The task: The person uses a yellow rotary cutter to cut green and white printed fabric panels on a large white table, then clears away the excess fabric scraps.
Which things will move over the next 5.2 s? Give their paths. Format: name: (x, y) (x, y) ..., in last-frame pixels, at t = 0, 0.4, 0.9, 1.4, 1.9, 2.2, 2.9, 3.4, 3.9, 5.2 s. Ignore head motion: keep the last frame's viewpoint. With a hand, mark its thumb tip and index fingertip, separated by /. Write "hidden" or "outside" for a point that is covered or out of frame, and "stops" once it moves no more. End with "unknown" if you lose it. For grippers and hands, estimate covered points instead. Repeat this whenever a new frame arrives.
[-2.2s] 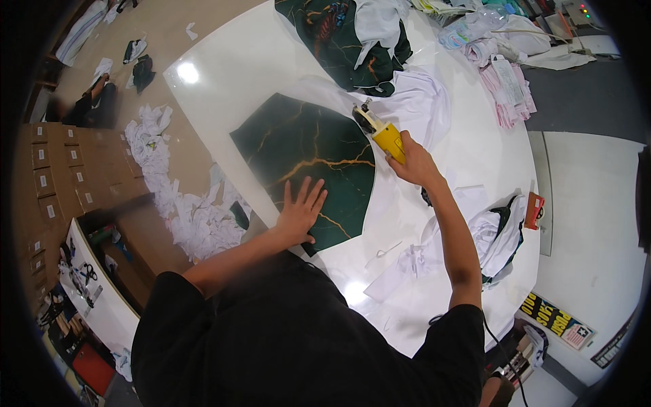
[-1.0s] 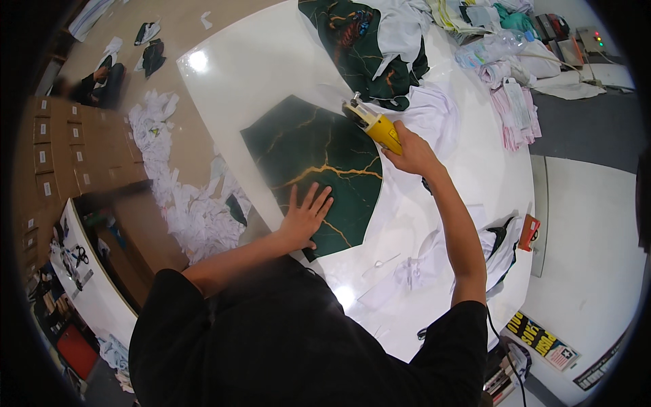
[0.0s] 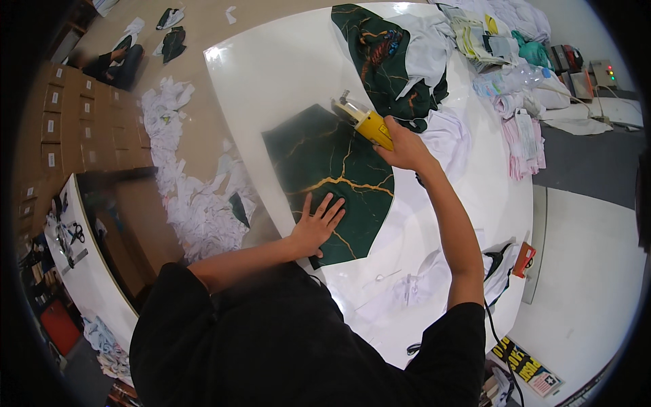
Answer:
yellow rotary cutter: (371, 126) (360, 119) (345, 107) (421, 189) (436, 298) (417, 301) (343, 275) (350, 262) (365, 243) (397, 211)
small green sleeve panel: (332, 182) (333, 181) (333, 181) (309, 180) (343, 203) (329, 176) (318, 170) (318, 168) hidden (319, 167)
right hand: (377, 147)/(386, 126) (368, 140)/(377, 120) (355, 130)/(365, 110) (409, 201)/(424, 192) (421, 294)/(431, 296) (395, 298)/(411, 297) (323, 279)/(343, 282) (332, 267)/(351, 272) (347, 248)/(366, 252) (378, 217)/(395, 228)

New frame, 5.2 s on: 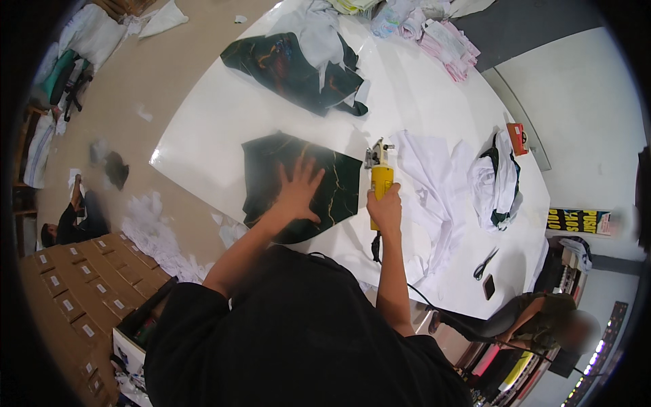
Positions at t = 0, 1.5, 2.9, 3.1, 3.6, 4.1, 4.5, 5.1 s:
yellow rotary cutter: (381, 177) (470, 286) (469, 275) stops
white fabric scraps: (432, 198) (435, 246) (416, 276) stops
large green and white printed fabric sheet: (496, 181) (496, 181) (503, 179) (484, 174) (402, 183) (471, 217) (442, 210) (398, 188)
left hand: (314, 222)/(321, 173) (436, 220)/(446, 198) (465, 113)/(475, 100) (348, 112)/(380, 104) (359, 223)/(361, 205) (327, 144)/(327, 139) (241, 148)/(237, 144) (252, 124)/(244, 124)
right hand: (372, 192)/(391, 191) (460, 288)/(458, 289) (476, 244)/(480, 244) (474, 195)/(490, 190) (454, 226)/(449, 222) (544, 246)/(550, 235) (547, 239)/(553, 234) (434, 213)/(447, 198)

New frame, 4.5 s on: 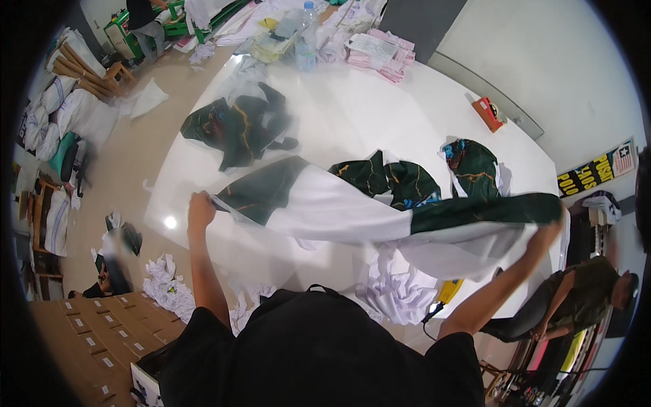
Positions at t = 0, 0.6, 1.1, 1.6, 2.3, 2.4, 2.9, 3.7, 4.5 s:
large green and white printed fabric sheet: (366, 209) (349, 203) (406, 191) (364, 186) (387, 131) (418, 95) (429, 68) (370, 146) (375, 150)
left hand: (209, 198)/(206, 196) (212, 177)/(210, 178) (358, 196)/(356, 186) (261, 135)/(257, 125) (271, 31)/(263, 37) outside outside/(204, 0) (301, 174)/(297, 167) (305, 194)/(285, 171)
right hand: (535, 205)/(544, 196) (406, 220)/(419, 201) (473, 200)/(478, 198) (438, 220)/(444, 198) (531, 139)/(528, 139) (578, 130)/(576, 128) (586, 191)/(588, 185) (501, 196)/(501, 192) (425, 228)/(433, 218)

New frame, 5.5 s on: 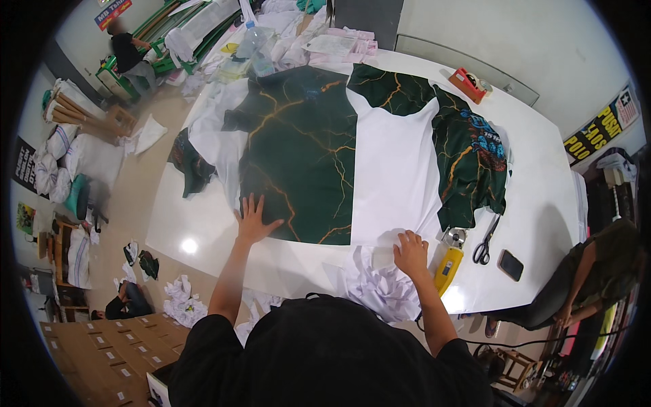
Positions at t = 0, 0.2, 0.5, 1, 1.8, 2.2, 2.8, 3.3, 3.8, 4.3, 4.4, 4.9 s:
yellow rotary cutter: (449, 265) (449, 265) (449, 265) (449, 265) (449, 265) (449, 265) (449, 265) (449, 261) (446, 275) (392, 294) (382, 297) (368, 300)
white fabric scraps: (378, 285) (378, 285) (378, 285) (378, 285) (385, 286) (390, 292) (389, 321) (384, 323) (384, 323) hidden hidden hidden
large green and white printed fabric sheet: (336, 161) (336, 162) (337, 162) (336, 163) (330, 161) (328, 170) (328, 170) (328, 170) (321, 161) (329, 167) stops
right hand: (396, 248)/(401, 236) (395, 251)/(402, 239) (394, 255)/(403, 242) (376, 245)/(389, 226) (353, 268)/(368, 247) (357, 290)/(367, 280) (376, 336)/(377, 333) (449, 265)/(458, 272) (444, 275)/(439, 277) (380, 310)/(400, 306) (373, 314)/(393, 308) (359, 318)/(382, 311)

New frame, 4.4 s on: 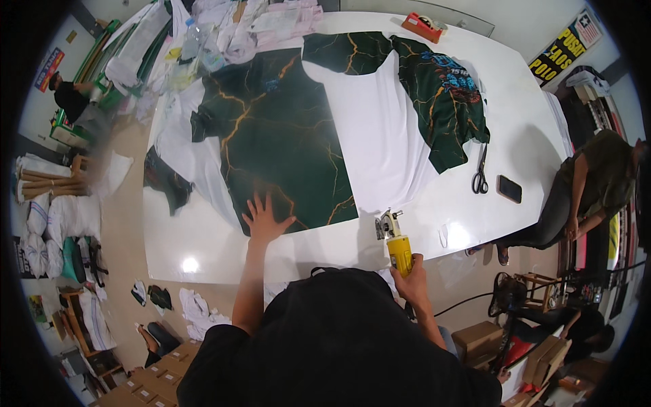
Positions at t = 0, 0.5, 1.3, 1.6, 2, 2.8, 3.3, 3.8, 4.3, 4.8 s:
yellow rotary cutter: (398, 249) (386, 257) (377, 245) (376, 240) (372, 223) (361, 170) (355, 138) (347, 114) (340, 93) (353, 101)
large green and white printed fabric sheet: (305, 140) (308, 142) (305, 145) (304, 146) (302, 147) hidden hidden (294, 141) stops
right hand: (394, 269)/(411, 258) (383, 277)/(402, 263) (372, 264)/(389, 252) (371, 259)/(389, 247) (369, 241)/(386, 229) (359, 189)/(374, 178) (353, 155)/(368, 146) (345, 129)/(360, 120) (337, 107)/(352, 97) (351, 113)/(367, 105)

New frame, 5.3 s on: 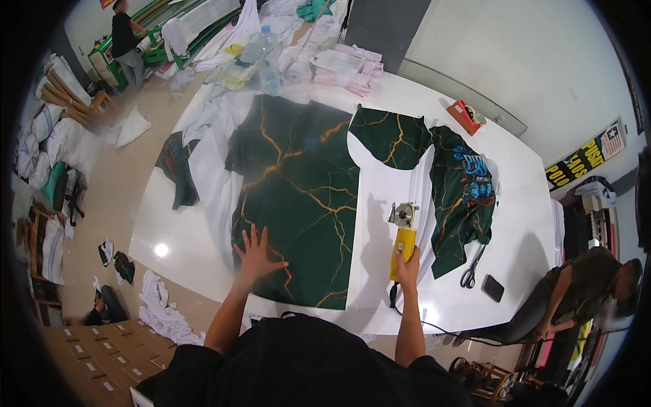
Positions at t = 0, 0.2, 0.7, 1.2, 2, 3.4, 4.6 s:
yellow rotary cutter: (405, 242) (403, 270) (389, 266) (377, 260) (380, 219) (370, 206) (363, 179)
large green and white printed fabric sheet: (313, 203) (310, 218) (310, 221) hidden hidden hidden (304, 212)
left hand: (288, 267)/(263, 228) (283, 299)/(258, 258) (311, 279)/(288, 237) unknown
right hand: (398, 251)/(408, 245) (397, 281)/(408, 273) (385, 284)/(400, 270) (376, 277)/(390, 261) (384, 236)/(394, 219) (373, 223)/(383, 209) (356, 193)/(373, 188)

